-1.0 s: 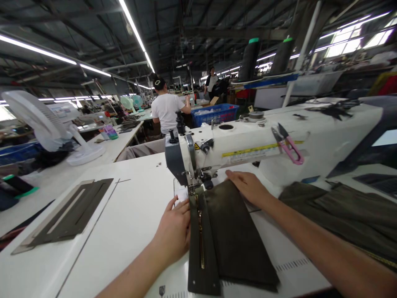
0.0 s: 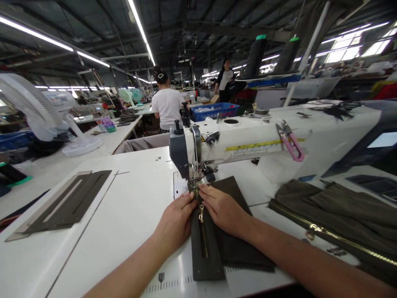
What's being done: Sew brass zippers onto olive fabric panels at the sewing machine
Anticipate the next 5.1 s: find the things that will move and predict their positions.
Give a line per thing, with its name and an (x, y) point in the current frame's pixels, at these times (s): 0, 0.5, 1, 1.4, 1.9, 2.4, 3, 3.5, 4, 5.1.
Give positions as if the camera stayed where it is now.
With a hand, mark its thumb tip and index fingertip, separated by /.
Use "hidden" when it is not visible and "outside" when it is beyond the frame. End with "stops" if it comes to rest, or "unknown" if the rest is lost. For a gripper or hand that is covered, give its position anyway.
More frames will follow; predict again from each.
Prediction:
olive fabric panel with brass zipper: (231, 232) (232, 232) (229, 224) (223, 203) (227, 208) (222, 198) (222, 188) stops
slotted olive zipper trim strip: (205, 238) (206, 234) (204, 226) (203, 219) (200, 217) (197, 204) (198, 194) (200, 200) (201, 202) (198, 191)
left hand: (189, 213)/(201, 201) (189, 216)/(201, 204) (192, 209)/(200, 199) (191, 227)/(204, 217) (192, 224)/(202, 218) (190, 214)/(199, 208) (190, 204)/(200, 198) (186, 209)/(197, 200) (187, 209)/(199, 199) (189, 209)/(200, 201)
right hand: (205, 201)/(195, 192) (205, 200)/(196, 191) (201, 201)/(195, 197) (211, 240)/(205, 232) (210, 240)/(199, 241) (209, 224)/(197, 225) (205, 207)/(195, 208) (200, 186)/(201, 186) (198, 181)/(201, 183) (203, 217)/(195, 201)

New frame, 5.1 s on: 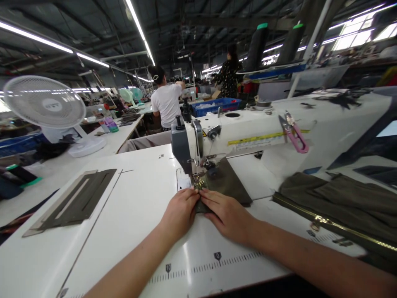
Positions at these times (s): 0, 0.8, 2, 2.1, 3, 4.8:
olive fabric panel with brass zipper: (223, 182) (220, 174) (219, 176) (219, 175) (219, 174) (218, 201)
slotted olive zipper trim strip: (201, 187) (197, 181) (197, 183) (197, 184) hidden (213, 180)
left hand: (193, 205)/(203, 197) (195, 204)/(195, 195) (193, 196)/(198, 196) (193, 196)/(198, 197) (194, 190)/(196, 192) (183, 194)/(187, 206)
right hand: (206, 212)/(198, 197) (203, 193)/(203, 197) (206, 195)/(198, 189) (207, 194)/(198, 189) (203, 187)/(198, 190) unknown

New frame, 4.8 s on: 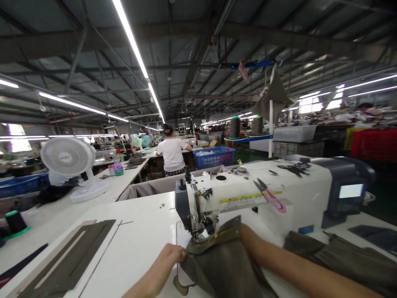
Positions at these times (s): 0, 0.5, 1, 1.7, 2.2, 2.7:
olive fabric panel with brass zipper: (220, 265) (238, 264) (240, 273) (239, 286) (233, 286) (233, 279)
slotted olive zipper trim strip: (214, 238) (225, 247) (219, 242) (231, 239) (231, 236) (231, 234)
left hand: (186, 253)/(189, 269) outside/(252, 284) (198, 263)/(205, 255) (196, 251)/(200, 253) (195, 249)/(200, 252) (193, 248)/(199, 253)

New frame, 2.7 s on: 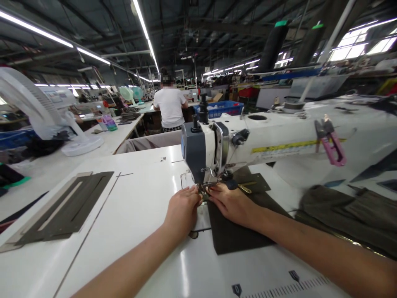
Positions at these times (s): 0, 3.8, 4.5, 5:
right hand: (211, 197)/(207, 199) outside outside unknown

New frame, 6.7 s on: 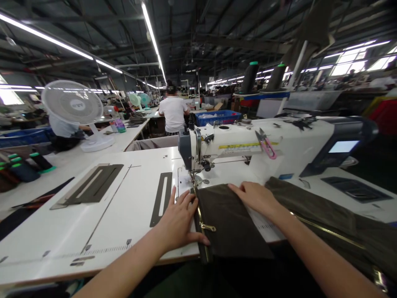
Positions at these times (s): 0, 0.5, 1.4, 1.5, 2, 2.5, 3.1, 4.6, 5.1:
olive fabric panel with brass zipper: (228, 222) (229, 221) (228, 214) (227, 215) (225, 216) (225, 217) (226, 217) (227, 208) (227, 207)
slotted olive zipper trim strip: (163, 197) (163, 197) (163, 197) (163, 197) (163, 197) (169, 230) (177, 222) (194, 210) (195, 209)
left hand: (212, 247)/(201, 199) (210, 243)/(199, 195) (213, 246)/(200, 197) (214, 248)/(200, 196) (208, 246)/(198, 193) (156, 275)/(172, 232) (164, 215)/(175, 208) (190, 205)/(199, 192) (189, 204)/(199, 193)
right hand: (230, 183)/(240, 195) (230, 181)/(231, 180) (208, 227)/(215, 234) (208, 214)/(210, 221) (203, 210)/(199, 193) (204, 213)/(198, 197) (205, 205)/(198, 195) (201, 202)/(195, 188) (201, 201)/(196, 186)

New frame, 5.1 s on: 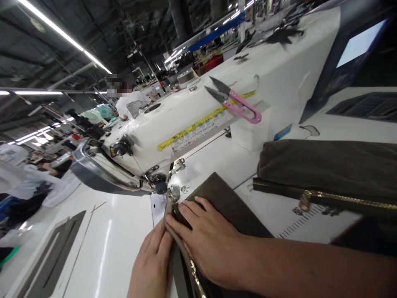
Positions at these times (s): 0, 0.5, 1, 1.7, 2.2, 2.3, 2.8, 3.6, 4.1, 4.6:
olive fabric panel with brass zipper: (220, 230) (221, 235) (221, 235) (223, 243) (211, 217) (210, 216) (211, 217) (210, 217) (206, 208) (205, 214)
slotted olive zipper trim strip: (181, 247) (180, 251) (179, 250) (189, 266) (187, 238) (185, 236) (186, 237) (184, 238) (178, 231) (177, 232)
left hand: (167, 249)/(177, 222) (164, 251)/(176, 220) (165, 249)/(175, 221) (172, 244)/(179, 224) (172, 220)/(177, 206) (172, 219)/(177, 206) (173, 220)/(177, 207) (168, 214)/(176, 207) (169, 229)/(178, 212) (175, 236)/(180, 225)
right hand: (178, 243)/(166, 218) (178, 243)/(166, 219) (178, 242)/(167, 218) (193, 244)/(168, 227) (190, 222)/(171, 210) (189, 223)/(170, 210) (190, 222)/(172, 211) (182, 220)/(166, 205) (188, 261)/(179, 246) (194, 269)/(190, 271)

